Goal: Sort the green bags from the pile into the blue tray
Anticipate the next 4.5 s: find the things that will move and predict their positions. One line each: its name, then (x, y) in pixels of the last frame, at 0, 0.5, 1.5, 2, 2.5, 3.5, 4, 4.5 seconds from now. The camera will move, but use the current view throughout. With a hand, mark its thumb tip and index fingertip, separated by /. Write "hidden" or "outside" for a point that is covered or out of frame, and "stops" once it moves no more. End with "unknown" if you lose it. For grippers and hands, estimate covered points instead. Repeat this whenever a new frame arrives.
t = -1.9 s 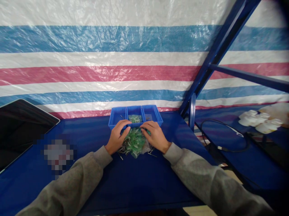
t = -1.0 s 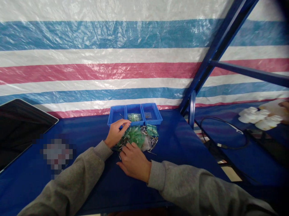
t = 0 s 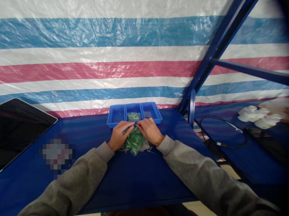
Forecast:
left hand: (132, 129)/(135, 124) (133, 130)/(135, 129) stops
right hand: (138, 126)/(138, 126) (140, 129)/(139, 128) stops

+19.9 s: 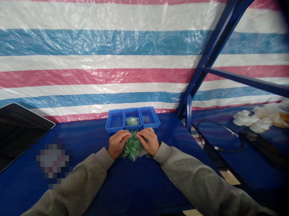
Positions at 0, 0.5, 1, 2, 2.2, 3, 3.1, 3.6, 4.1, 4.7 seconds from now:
small metal pin: (133, 134) (118, 122) hidden hidden hidden hidden hidden hidden hidden hidden
left hand: (130, 137)/(131, 136) (116, 125)/(115, 124) (121, 128)/(120, 127) (127, 132)/(128, 133) (127, 133)/(128, 133) (130, 137)/(132, 135) (131, 138)/(133, 135) (133, 139)/(133, 136) (132, 136)/(132, 134) (131, 137)/(131, 137)
right hand: (138, 137)/(136, 137) (139, 136)/(136, 136) (139, 136)/(137, 135) (139, 147)/(135, 142) (139, 146)/(137, 143) (142, 135)/(140, 136) (142, 134)/(141, 136) (145, 132)/(144, 133) (144, 133)/(143, 132) (139, 137)/(137, 136)

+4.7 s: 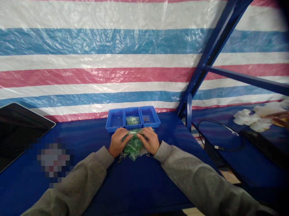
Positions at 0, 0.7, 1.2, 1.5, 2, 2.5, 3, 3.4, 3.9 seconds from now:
left hand: (131, 136)/(130, 136) (128, 135)/(127, 142) (129, 135)/(130, 131) (129, 135)/(130, 136) (132, 138)/(132, 136) (132, 138)/(132, 135) (132, 137)/(131, 136) stops

